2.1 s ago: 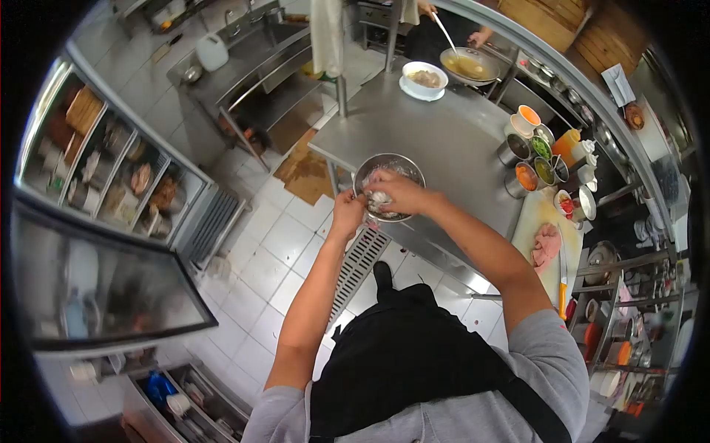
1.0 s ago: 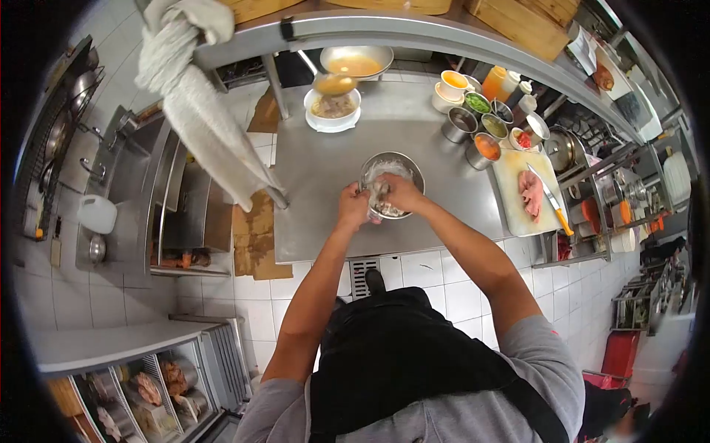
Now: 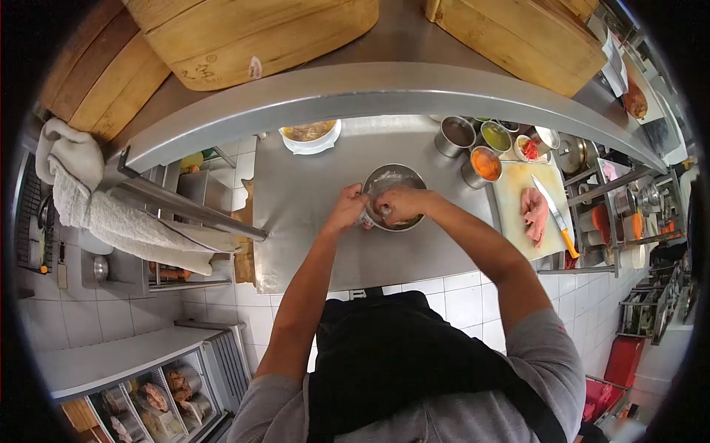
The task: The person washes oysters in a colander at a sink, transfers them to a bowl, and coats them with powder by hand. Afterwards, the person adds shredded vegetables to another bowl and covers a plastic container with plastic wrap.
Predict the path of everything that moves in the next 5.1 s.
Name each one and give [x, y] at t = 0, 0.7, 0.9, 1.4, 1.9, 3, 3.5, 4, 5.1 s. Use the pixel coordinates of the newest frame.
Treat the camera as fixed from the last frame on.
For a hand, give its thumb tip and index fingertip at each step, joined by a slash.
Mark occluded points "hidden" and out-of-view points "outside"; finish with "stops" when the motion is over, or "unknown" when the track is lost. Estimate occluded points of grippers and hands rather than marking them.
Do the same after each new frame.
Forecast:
steel mixing bowl with powder residue: [395, 197] [392, 188] [394, 179] [393, 165] [401, 142] [395, 151] stops
powder-coated oysters: [388, 207] [398, 194] [383, 189] [388, 168] [412, 145] hidden hidden hidden hidden
left hand: [368, 196]/[372, 198] [364, 186]/[365, 188] [371, 181]/[372, 182] [374, 160]/[375, 162] [341, 226]/[347, 226] [124, 297]/[127, 298] [116, 260]/[121, 261] [107, 251]/[111, 250] [111, 198]/[114, 197]
right hand: [391, 223]/[379, 209] [397, 194]/[386, 178] [392, 197]/[386, 176] [389, 163]/[388, 144] [417, 126]/[412, 125] [101, 193]/[100, 193] [106, 159]/[108, 154] [111, 168]/[111, 169] [111, 129]/[115, 127]

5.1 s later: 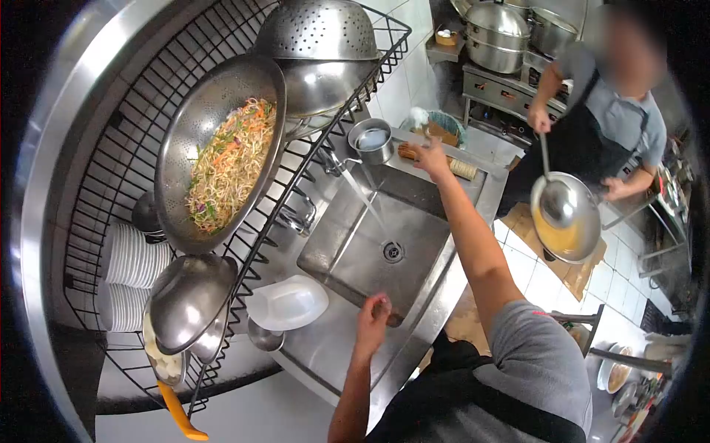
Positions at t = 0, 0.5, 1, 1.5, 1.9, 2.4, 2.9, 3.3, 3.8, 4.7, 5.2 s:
left hand: [387, 305]/[386, 297] [426, 423]/[432, 418] outside [587, 439]/[589, 425] [597, 412]/[594, 398] [586, 433]/[585, 419] unknown
right hand: [410, 146]/[413, 144] [414, 385]/[413, 370] outside outside outside outside outside outside outside unknown

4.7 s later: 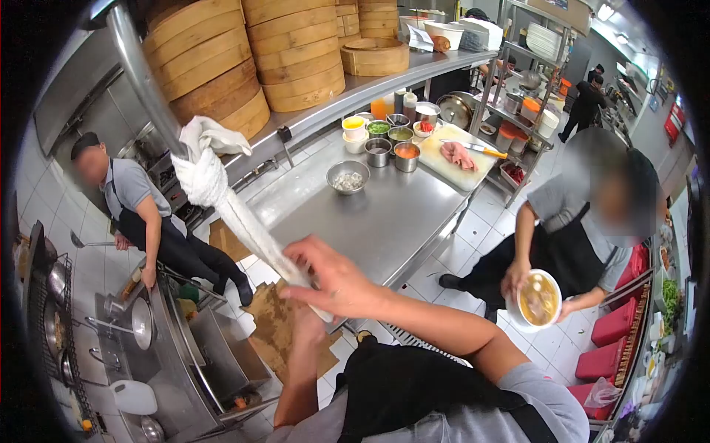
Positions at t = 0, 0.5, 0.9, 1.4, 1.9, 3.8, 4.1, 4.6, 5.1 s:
white knotted towel: [233, 210] [231, 223] [247, 238] hidden hidden hidden hidden hidden hidden
left hand: [321, 287]/[318, 275] [326, 257]/[320, 229] [368, 247]/[372, 245] [487, 199]/[485, 194] [540, 205]/[535, 202] [587, 110]/[586, 111] [573, 91]/[571, 91] [559, 90]/[558, 90] [561, 85]/[559, 84]
right hand: [293, 288]/[295, 255] [326, 273]/[323, 262] [382, 266]/[384, 266] [522, 246]/[521, 248] [552, 286]/[553, 287] [606, 172]/[605, 173] [602, 136]/[601, 137] [602, 131]/[601, 132] [590, 77]/[589, 77]

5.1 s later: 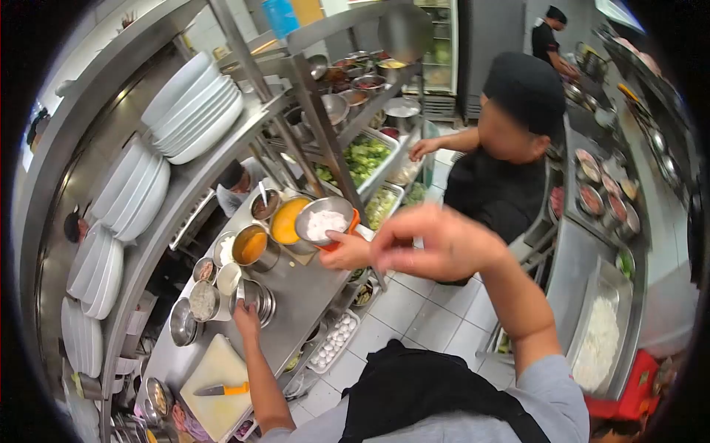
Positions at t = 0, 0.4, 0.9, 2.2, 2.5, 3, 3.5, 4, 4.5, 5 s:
shiny small steel bowl: [238, 297] [225, 322] [305, 423] outside outside outside hidden hidden hidden hidden
pale yellow shredded vegetable strips: hidden hidden hidden [206, 407] outside outside hidden hidden hidden hidden
left hand: [253, 305]/[247, 303] [235, 332]/[229, 334] [311, 422]/[303, 421] outside outside outside unknown
right hand: [389, 258]/[384, 248] [380, 48]/[390, 47] [396, 63]/[398, 57] [207, 408]/[200, 399] outside outside unknown

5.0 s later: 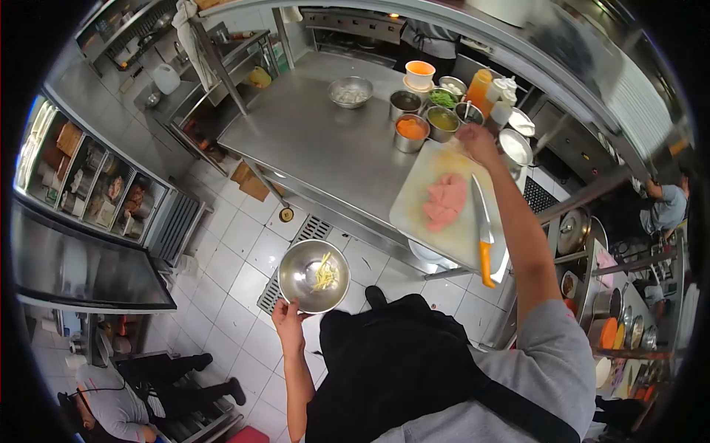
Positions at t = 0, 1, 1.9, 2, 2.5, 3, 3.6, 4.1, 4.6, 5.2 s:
shiny small steel bowl: [314, 277] [294, 137] [330, 102] [321, 105] [303, 77] [300, 75] [319, 65] stops
pale yellow shredded vegetable strips: [324, 272] [301, 136] hidden hidden hidden hidden hidden hidden hidden hidden
handful of chopped green onions: hidden hidden [324, 110] [313, 115] [295, 86] [294, 78] [306, 72] [318, 67] stops
white paper order ticket: hidden hidden hidden hidden [536, 77] [536, 77] [536, 77] [502, 58] [435, 3] hidden
left hand: [295, 301]/[295, 310] [270, 144]/[264, 149] [305, 98]/[303, 102] [296, 99]/[294, 102] [279, 75]/[284, 80] [289, 76]/[295, 79] [434, 56]/[442, 45] [492, 55]/[493, 54] [364, 41]/[379, 26] unknown
right hand: [458, 139]/[459, 136] [453, 104]/[461, 101] [333, 104]/[330, 98] [315, 97]/[315, 93] [286, 85]/[290, 80] [315, 229]/[319, 236] [376, 296]/[392, 292] [370, 294]/[383, 292] [510, 165]/[528, 137] unknown

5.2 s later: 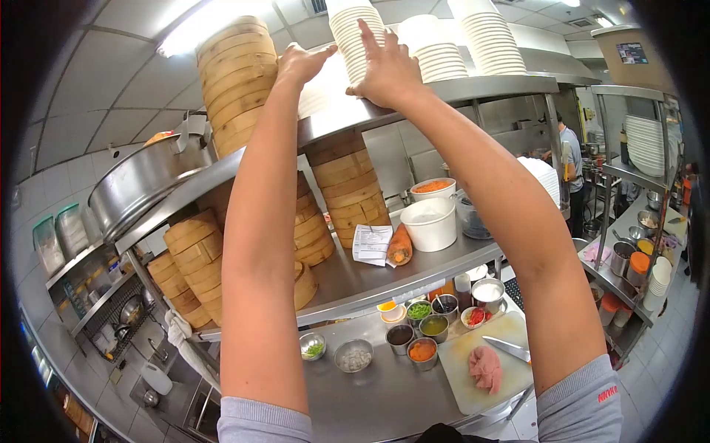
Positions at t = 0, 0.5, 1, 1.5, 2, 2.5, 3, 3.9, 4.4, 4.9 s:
clear round plastic container: hidden hidden hidden hidden [375, 421] [249, 424] outside outside outside outside
left hand: [338, 47]/[297, 51] [350, 51]/[316, 51] [314, 6]/[287, 0] unknown
right hand: [353, 85]/[367, 20] [382, 78]/[390, 33] [365, 61]/[379, 25] unknown

